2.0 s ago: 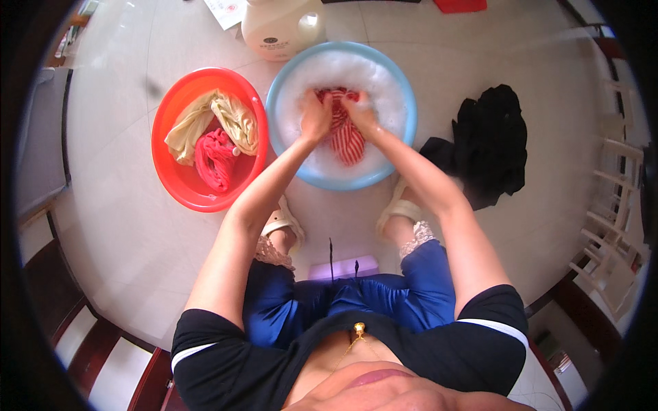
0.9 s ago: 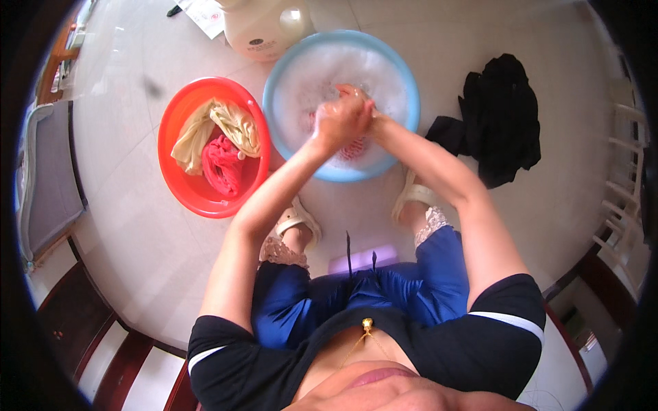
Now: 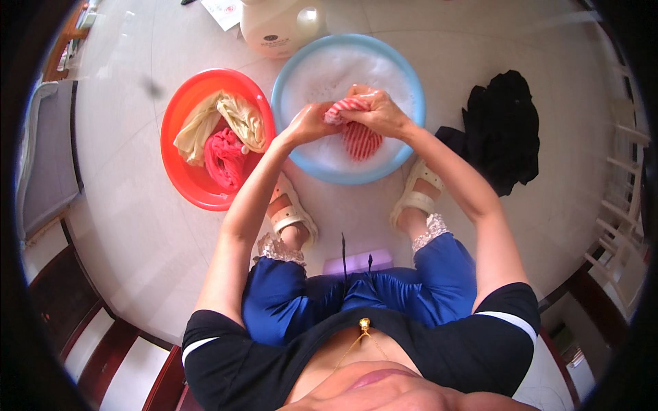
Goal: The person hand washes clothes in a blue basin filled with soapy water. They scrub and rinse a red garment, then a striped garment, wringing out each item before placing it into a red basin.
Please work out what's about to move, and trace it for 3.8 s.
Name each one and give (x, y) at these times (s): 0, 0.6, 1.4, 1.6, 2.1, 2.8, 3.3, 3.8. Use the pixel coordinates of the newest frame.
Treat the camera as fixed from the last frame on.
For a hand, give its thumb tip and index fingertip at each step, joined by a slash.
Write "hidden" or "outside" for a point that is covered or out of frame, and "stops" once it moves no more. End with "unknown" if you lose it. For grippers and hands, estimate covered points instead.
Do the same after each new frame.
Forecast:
red and white striped garment: (356, 123) (362, 108) (368, 106) (367, 104) (367, 101) (355, 105) (351, 106) (364, 132)
left hand: (343, 128)/(341, 111) (319, 87)/(323, 88) (321, 103)/(321, 100) (326, 105)/(325, 97) (319, 95)/(323, 98) (321, 76)/(311, 69) (317, 85)/(314, 77) (340, 112)/(343, 105)
right hand: (345, 109)/(343, 109) (387, 84)/(375, 83) (390, 73)/(379, 76) (395, 75)/(383, 73) (402, 76)/(390, 61) (384, 98)/(375, 88) (377, 89)/(362, 74) (362, 105)/(356, 98)

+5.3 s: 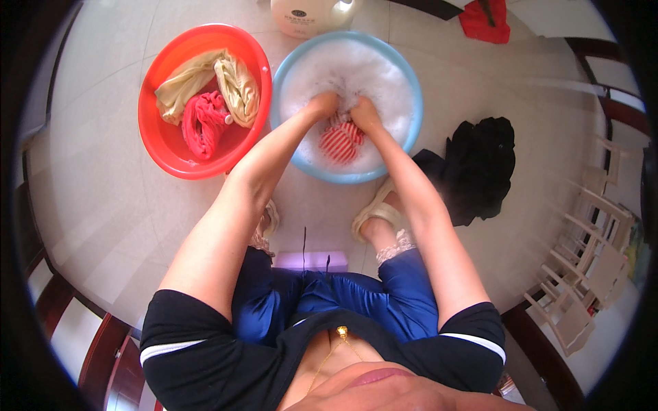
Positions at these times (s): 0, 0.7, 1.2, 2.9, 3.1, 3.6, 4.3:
red and white striped garment: (341, 138) (338, 145) (339, 125) (341, 139) (336, 106) (337, 141) (337, 112)
left hand: (339, 102)/(338, 99) (385, 116)/(366, 117) (338, 104)/(337, 90) (353, 92)/(350, 91) (387, 129)/(376, 127) (371, 89)/(364, 97) (326, 59)/(320, 69)
right hand: (348, 107)/(349, 96) (354, 88)/(333, 92) (348, 109)/(354, 91) (353, 101)/(350, 98) (355, 89)/(338, 85) (364, 81)/(347, 79) (367, 82)/(354, 84)

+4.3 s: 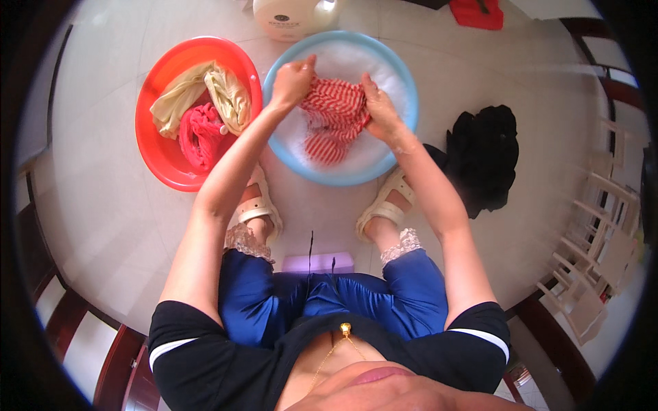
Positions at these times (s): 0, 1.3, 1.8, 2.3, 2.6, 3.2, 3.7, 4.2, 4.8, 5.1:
red and white striped garment: (333, 113) (327, 106) (328, 111) (314, 105) (330, 104) (322, 93) (328, 99) (321, 116) (337, 101) (332, 111)
left hand: (317, 60)/(313, 71) (283, 82)/(293, 81) (321, 107)/(328, 99) (279, 82)/(295, 63) (301, 94)/(306, 80) (292, 55)/(296, 55) (323, 88)/(323, 70) (315, 95)/(315, 90) (370, 131)/(360, 119) (355, 123)/(343, 120)
right hand: (360, 80)/(348, 83) (370, 112)/(362, 101) (340, 111)/(332, 93) (340, 116)/(334, 109) (352, 85)/(344, 95) (363, 103)/(361, 99) (348, 102)/(349, 78) (352, 99)/(346, 90) (350, 74)/(342, 91) (336, 87)/(334, 104)

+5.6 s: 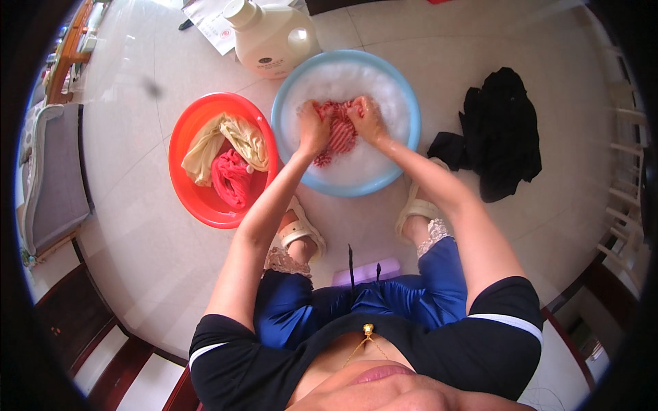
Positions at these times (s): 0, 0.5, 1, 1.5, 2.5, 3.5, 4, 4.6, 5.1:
red and white striped garment: (337, 128) (339, 135) (337, 116) (342, 128) (339, 136) (334, 111) (333, 137) (341, 121) (339, 144)
left hand: (330, 110)/(321, 105) (326, 117)/(325, 121) (370, 130)/(361, 124) (330, 97)/(328, 103) (332, 116)/(327, 111) (318, 103)/(317, 89) (331, 113)/(333, 105) (357, 124)/(347, 127) (346, 102)/(340, 112)
right hand: (351, 112)/(353, 107) (349, 114)/(349, 110) (345, 93)/(337, 107) (353, 95)/(346, 102) (363, 104)/(365, 101) (351, 93)/(350, 80) (354, 105)/(351, 101) (332, 90)/(328, 108) (337, 100)/(332, 110)

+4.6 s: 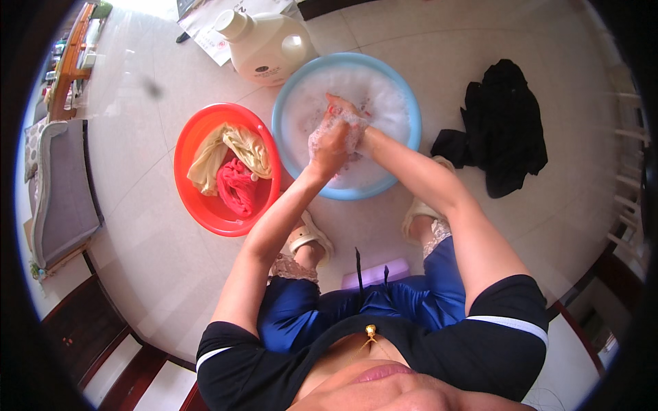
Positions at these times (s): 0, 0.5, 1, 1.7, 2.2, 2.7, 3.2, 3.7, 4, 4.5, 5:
red and white striped garment: (339, 125) (340, 149) (339, 150) (341, 122) (349, 117) (327, 129) (351, 118) (358, 101) (350, 100) (344, 114) (348, 118)
left hand: (355, 128)/(346, 132) (343, 107)/(338, 117) (334, 127)/(335, 118) (388, 134)/(372, 137) (374, 124)/(363, 132) (312, 100)/(308, 103) (344, 147)/(336, 129) (326, 144)/(323, 130) (309, 115)/(310, 107) (340, 106)/(335, 95) (310, 140)/(305, 126)
right hand: (329, 95)/(326, 113) (335, 105)/(331, 115) (352, 126)/(346, 116) (331, 92)/(324, 99) (336, 97)/(343, 108) (341, 128)/(337, 115) (344, 87)/(347, 97) (400, 44)/(386, 49) (386, 59)/(375, 61) (338, 99)/(335, 86) (371, 93)/(362, 93)

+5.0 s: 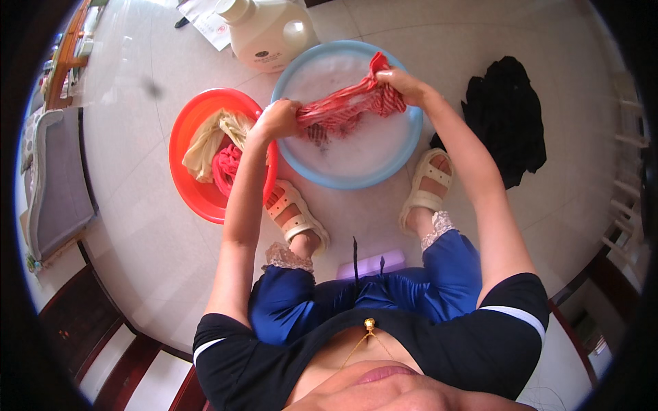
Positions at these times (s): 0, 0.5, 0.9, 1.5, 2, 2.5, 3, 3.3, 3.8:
red and white striped garment: (347, 106) (334, 105) (378, 100) (340, 117) (350, 98) (350, 117) (337, 113) (348, 123) (346, 115)
left hand: (308, 127)/(303, 112) (330, 121)/(320, 93) (322, 131)/(323, 112) (325, 120)/(320, 112) (350, 107)/(344, 96) (363, 118)/(353, 115) (324, 94)/(318, 87) (342, 116)/(338, 104) (352, 109)/(349, 103)
right hand: (372, 82)/(363, 81) (354, 115)/(346, 99) (355, 107)/(352, 105) (375, 103)/(370, 107) (359, 69)/(339, 82) (345, 91)/(333, 102) (351, 96)/(350, 84) (357, 117)/(350, 110) (355, 88)/(348, 89)

